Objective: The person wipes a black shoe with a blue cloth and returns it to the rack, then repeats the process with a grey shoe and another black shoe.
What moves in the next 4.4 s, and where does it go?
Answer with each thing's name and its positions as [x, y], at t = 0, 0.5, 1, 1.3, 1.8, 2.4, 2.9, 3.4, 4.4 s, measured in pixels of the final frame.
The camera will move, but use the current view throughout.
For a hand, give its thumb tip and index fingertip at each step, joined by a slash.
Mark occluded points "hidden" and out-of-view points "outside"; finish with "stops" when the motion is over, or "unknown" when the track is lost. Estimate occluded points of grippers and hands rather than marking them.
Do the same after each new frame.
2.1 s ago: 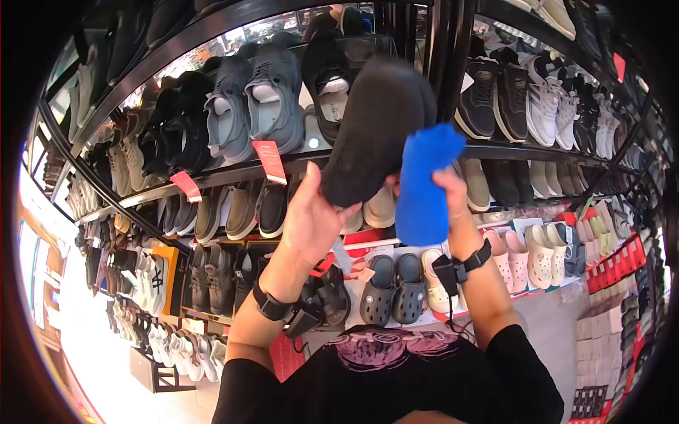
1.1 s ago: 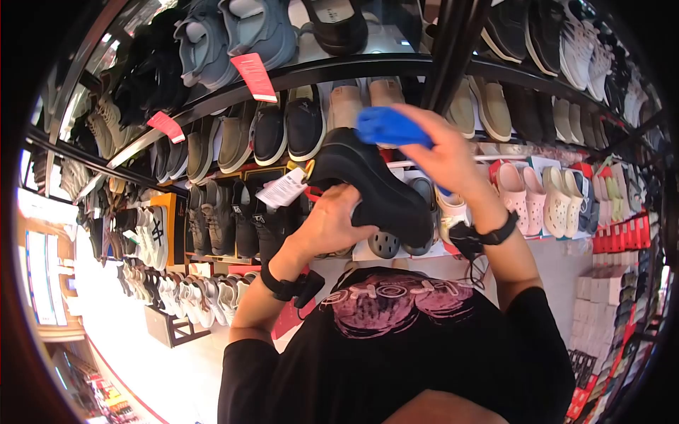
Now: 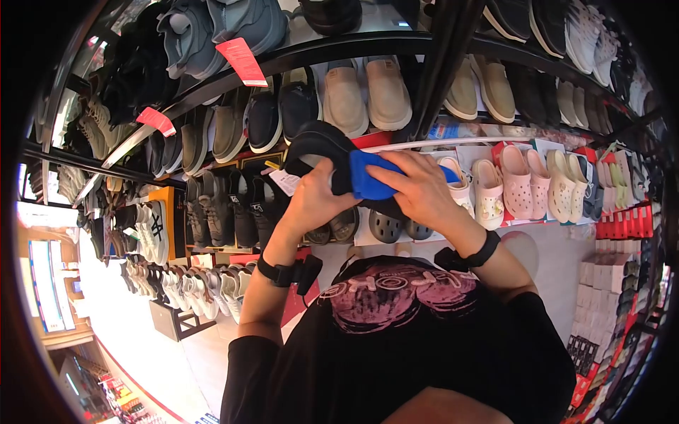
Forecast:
blue cloth: [375, 175] [425, 145] [435, 173] [392, 168] [433, 144] [363, 205] [385, 179] [406, 231] [420, 241]
black shoe with yellow tag: [331, 157] [349, 172] [341, 178] [351, 181] [350, 167] [347, 139] [334, 145] [347, 141] [387, 195]
left hand: [355, 197]/[340, 172] [346, 177]/[329, 168] [327, 172]/[319, 168] [337, 162]/[338, 165] [304, 161]/[320, 164] [305, 151]/[320, 148] [301, 159]/[312, 155] [309, 159]/[327, 148] [337, 194]/[356, 184]
right hand: [399, 186]/[373, 169] [440, 162]/[427, 135] [442, 182]/[423, 165] [405, 181]/[379, 167] [441, 161]/[426, 139] [372, 218]/[354, 205] [404, 194]/[392, 170] [399, 214]/[389, 213] [404, 198]/[395, 188]

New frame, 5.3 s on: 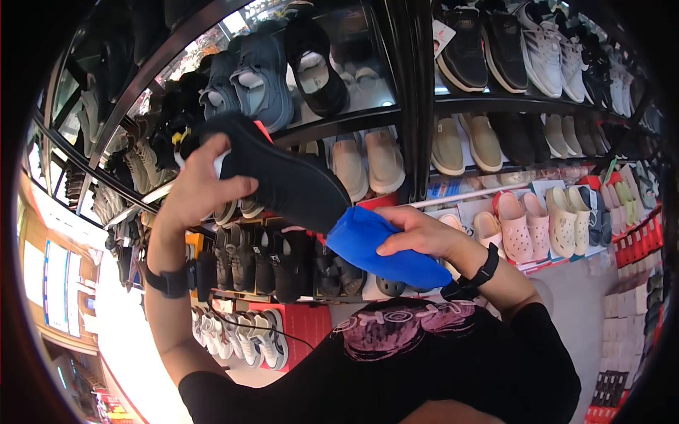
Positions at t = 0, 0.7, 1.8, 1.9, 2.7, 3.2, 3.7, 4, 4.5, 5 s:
blue cloth: [382, 249] [433, 132] [389, 117] [392, 116] [365, 127] [340, 125] [367, 171] [401, 198] [301, 208] [396, 233]
black shoe with yellow tag: [276, 175] [335, 40] [348, 23] [354, 25] [364, 88] stops
black shoe: [315, 69] [315, 69] [315, 69] [315, 69] [315, 69] [307, 46] [281, 71] [314, 144] [363, 255] [318, 236]
left hand: [249, 183]/[241, 153] [277, 58]/[311, 48] [328, 35]/[345, 33] [336, 34]/[350, 33] [284, 53]/[316, 64] [291, 45]/[312, 52] [254, 89]/[273, 77] [291, 183]/[283, 160] [348, 271]/[335, 255] [322, 261]/[313, 244]
right hand: [382, 252]/[354, 220] [445, 116]/[437, 82] [392, 98]/[382, 87] [396, 98]/[386, 86] [368, 109]/[361, 90] [338, 103]/[335, 88] [364, 152]/[356, 134] [399, 181]/[394, 162] [315, 214]/[289, 202] [412, 236]/[389, 225]

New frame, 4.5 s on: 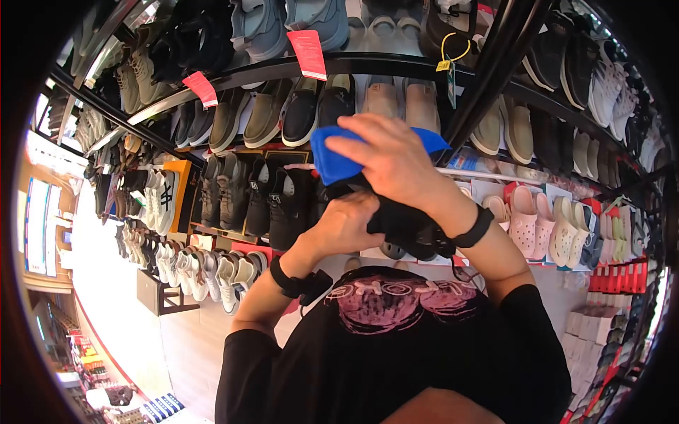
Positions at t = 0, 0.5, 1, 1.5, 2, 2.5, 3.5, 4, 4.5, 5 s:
blue cloth: [350, 152] [430, 200] [381, 184] [431, 181] [416, 191] [382, 196] [403, 166] [383, 183] [375, 224] [390, 198]
black shoe: [395, 217] [345, 185] [344, 165] [357, 185] [346, 183] [342, 179] [373, 163] [366, 164] [363, 156] [375, 153]
left hand: [377, 233]/[367, 213] [348, 217]/[341, 194] [372, 213]/[361, 191] [356, 205]/[339, 193] [349, 203]/[333, 193] [361, 203]/[349, 194] [343, 179]/[351, 174] [338, 175]/[351, 174] [333, 172]/[359, 177] [345, 166]/[363, 168]
right hand: [364, 162]/[338, 141] [444, 207]/[425, 189] [400, 195]/[374, 180] [444, 188]/[424, 165] [427, 203]/[407, 189] [392, 208]/[371, 194] [414, 192]/[413, 160] [404, 199]/[388, 173] [390, 238]/[370, 227] [405, 217]/[389, 196]

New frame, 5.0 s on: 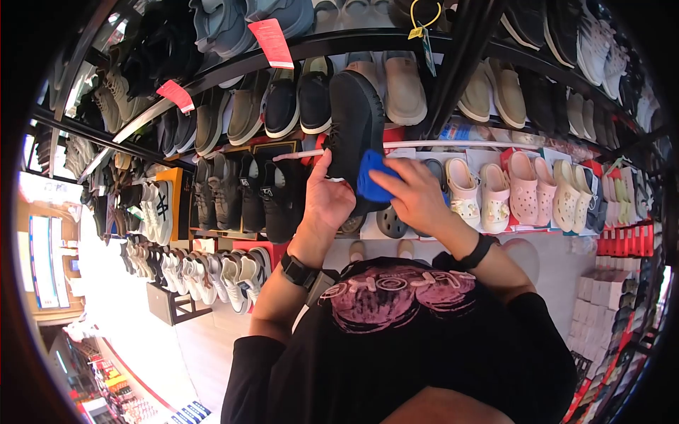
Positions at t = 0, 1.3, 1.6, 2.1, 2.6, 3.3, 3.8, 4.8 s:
blue cloth: [377, 177] [412, 219] [423, 205] [407, 144] [388, 216] [378, 198] [380, 71] [381, 70]
black shoe: [355, 132] [364, 173] [371, 179] [361, 178] [358, 154] [333, 79] outside outside
left hand: [327, 149]/[347, 149] [326, 190]/[349, 176] [341, 191]/[354, 178] [340, 181]/[354, 173] [329, 166]/[349, 156] [283, 101]/[315, 89] outside outside
right hand: [396, 194]/[375, 174] [404, 199]/[395, 191] [412, 181]/[401, 160] [416, 166]/[406, 140] [407, 224]/[385, 213] [380, 184]/[350, 164] [392, 37]/[347, 39] [389, 41]/[362, 41]

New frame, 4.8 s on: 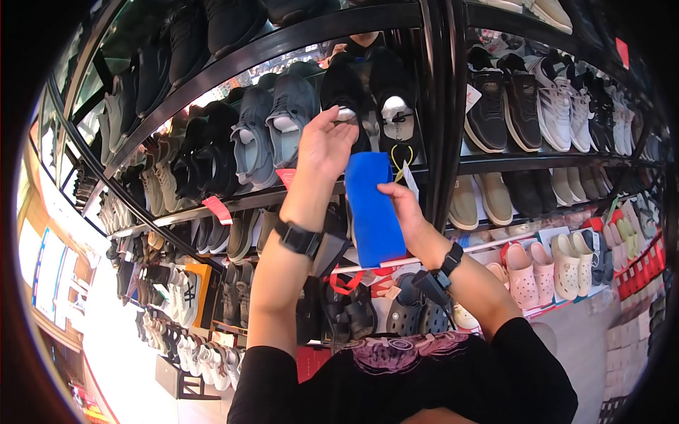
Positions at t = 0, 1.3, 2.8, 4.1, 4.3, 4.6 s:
blue cloth: [373, 209] [323, 214] [381, 254] [357, 307] [380, 302] [409, 283]
grey sneaker with red tag: [291, 119] [264, 123] [314, 308] [323, 298] [332, 304] [332, 304]
left hand: [332, 106]/[340, 121] [230, 132]/[258, 128] [329, 330]/[320, 310] [354, 323]/[339, 309] [341, 319]/[330, 307] [331, 316]/[322, 307]
right hand: [378, 185]/[358, 187] [325, 195]/[314, 177] [376, 254]/[369, 235] [371, 312]/[346, 310] [396, 306]/[372, 303] [420, 292]/[399, 283]

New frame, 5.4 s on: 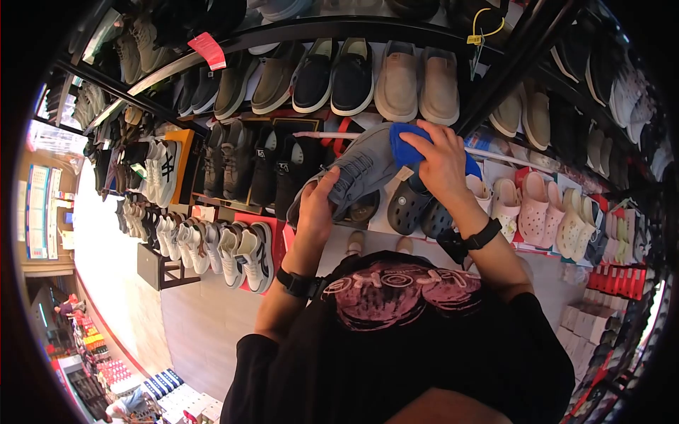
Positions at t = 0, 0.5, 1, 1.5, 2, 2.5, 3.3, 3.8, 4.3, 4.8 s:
blue cloth: [416, 145] [405, 135] [389, 162] [369, 205] [394, 224] [414, 187] [412, 164] [400, 214] [357, 142] [373, 42]
grey sneaker with red tag: [355, 170] [358, 163] [350, 149] [345, 135] [351, 127] [329, 148] [344, 184] [304, 121] outside outside
left hand: [333, 169]/[345, 168] [321, 161]/[342, 157] [314, 160]/[333, 153] [307, 153]/[333, 147] [310, 146]/[339, 133] [288, 173]/[313, 157] [303, 197]/[324, 188] [253, 145]/[283, 131] outside outside
right hand: [423, 158]/[407, 136] [416, 159]/[413, 125] [404, 173]/[389, 142] [384, 217]/[360, 207] [379, 204]/[368, 211] [410, 166]/[394, 170] [404, 152]/[393, 126] [399, 212]/[370, 186] [356, 112]/[325, 117] [372, 8]/[346, 18]

